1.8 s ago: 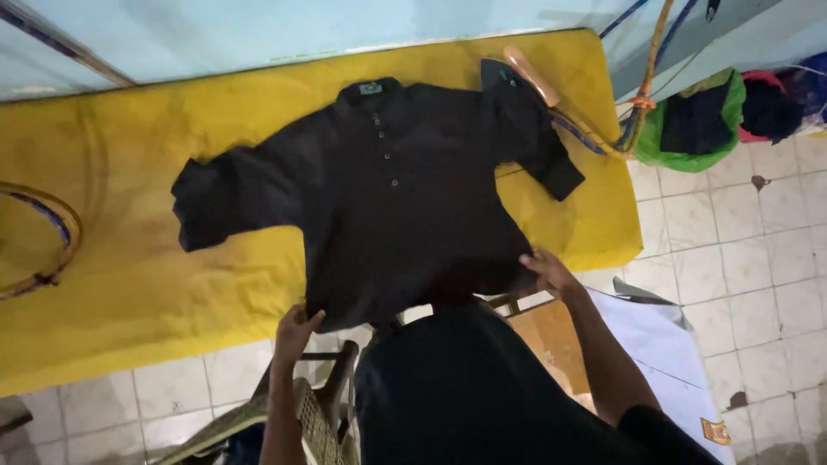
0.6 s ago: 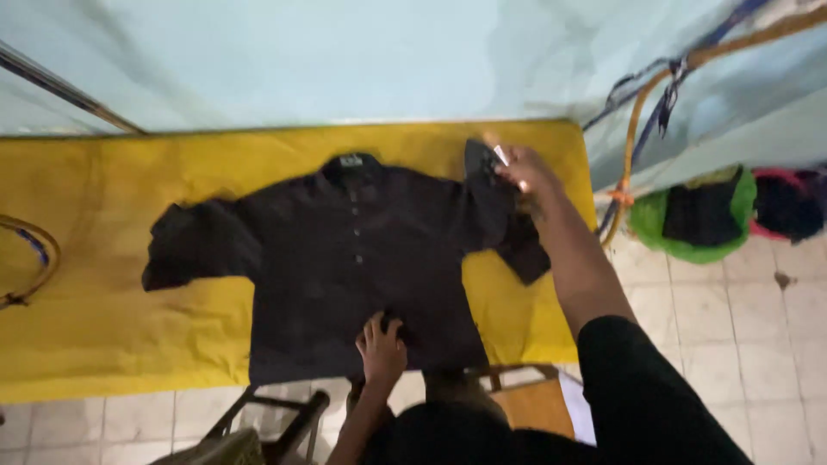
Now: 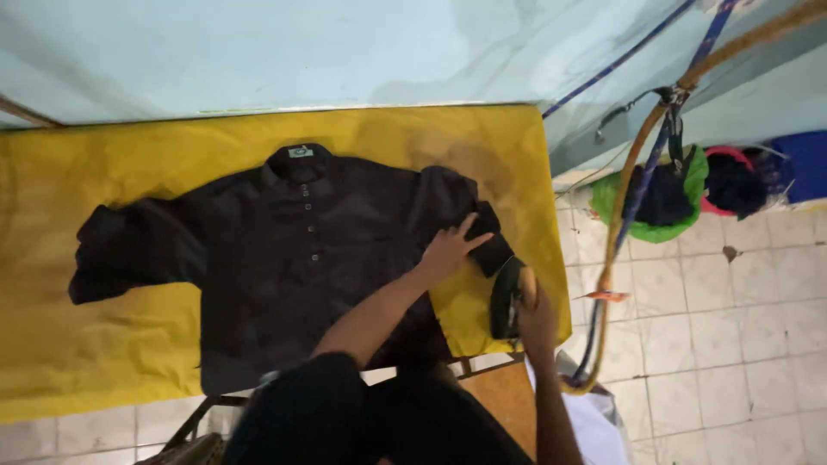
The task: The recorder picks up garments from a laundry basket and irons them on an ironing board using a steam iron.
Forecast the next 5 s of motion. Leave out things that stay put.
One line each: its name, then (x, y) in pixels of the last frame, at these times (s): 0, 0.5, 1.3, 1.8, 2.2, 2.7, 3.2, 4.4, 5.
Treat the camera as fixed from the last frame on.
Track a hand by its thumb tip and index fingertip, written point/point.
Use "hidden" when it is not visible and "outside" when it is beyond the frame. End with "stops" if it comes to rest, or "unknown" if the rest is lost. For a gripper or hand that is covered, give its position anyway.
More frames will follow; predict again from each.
black long-sleeved shirt: (315, 267) (325, 257) (330, 248) (336, 268) (336, 268) (337, 280) (308, 265) (326, 264) (324, 272)
steam iron with wooden handle: (514, 300) (513, 285) (514, 290) (435, 284) (374, 237) (414, 296) (351, 354) (373, 172) (372, 193)
left hand: (453, 261)/(485, 234) (492, 187)/(499, 164) (395, 218)/(391, 191) (319, 293)/(303, 269) (270, 316)/(245, 313) (213, 258)/(200, 267) (225, 303)/(210, 311) (210, 292)/(200, 296) (215, 217)/(192, 195)
right hand: (517, 298)/(532, 280) (515, 288)/(530, 267) (513, 290)/(533, 269) (434, 289)/(454, 270) (370, 226)/(384, 212) (415, 289)/(432, 290) (353, 373)/(364, 359) (376, 157)/(389, 164) (380, 181)/(387, 185)

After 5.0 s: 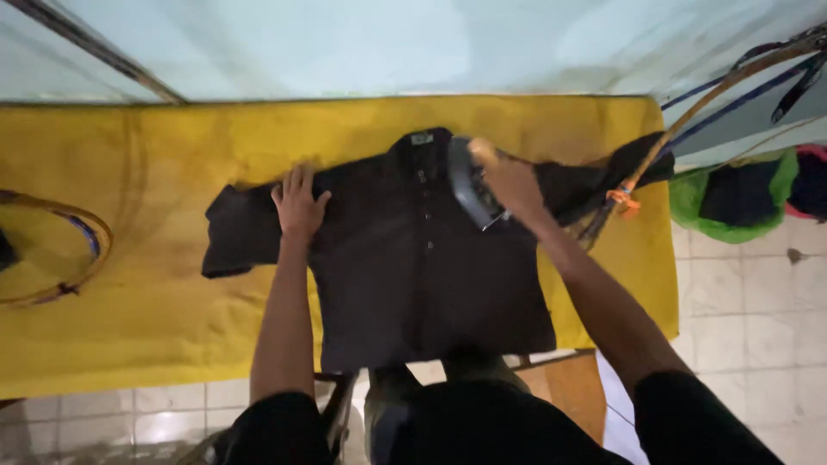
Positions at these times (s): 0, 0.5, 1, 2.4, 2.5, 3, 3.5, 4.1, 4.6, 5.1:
black long-sleeved shirt: (426, 251) (433, 259) (422, 255) (415, 246) (414, 238) (427, 245) (420, 248) (416, 247) (436, 223) (436, 223)
steam iron with wooden handle: (477, 180) (378, 248) (361, 264) (362, 178) (365, 166) (364, 243) (355, 196) (367, 180) (387, 291) (363, 313)
left hand: (327, 192)/(310, 169) (325, 168)/(313, 164) (339, 163)/(328, 164) (299, 177)/(290, 176) (295, 172)/(285, 174) (307, 168)/(300, 168) (310, 170)/(305, 173) (308, 201)/(307, 190) (318, 227)/(318, 207) (312, 262)/(311, 250)
right hand: (486, 169)/(490, 174) (377, 243)/(389, 249) (362, 268)/(379, 263) (365, 178)/(377, 180) (364, 164)/(379, 168) (363, 238)/(376, 239) (360, 189)/(374, 190) (369, 174)/(381, 177) (389, 297)/(400, 295) (363, 323)/(364, 316)

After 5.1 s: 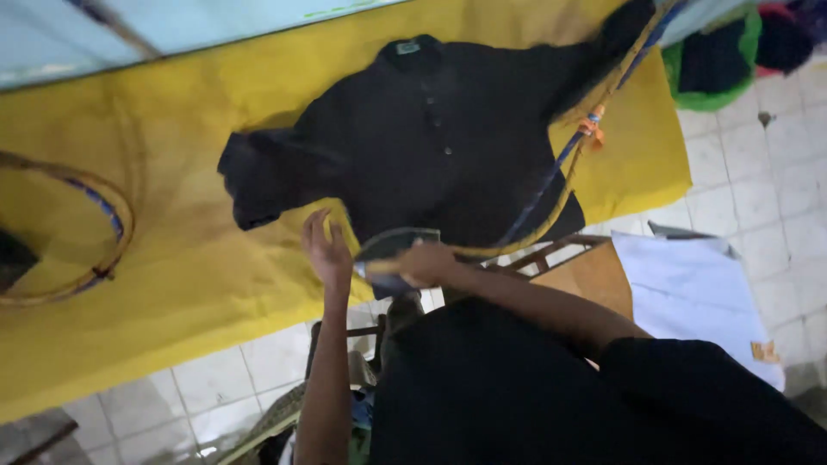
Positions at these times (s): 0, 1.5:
black long-sleeved shirt: (446, 161) (426, 172)
steam iron with wooden handle: (397, 261) (510, 198)
left hand: (338, 220)/(334, 207) (353, 259)/(336, 253)
right hand: (399, 269)/(398, 265) (522, 208)/(523, 204)

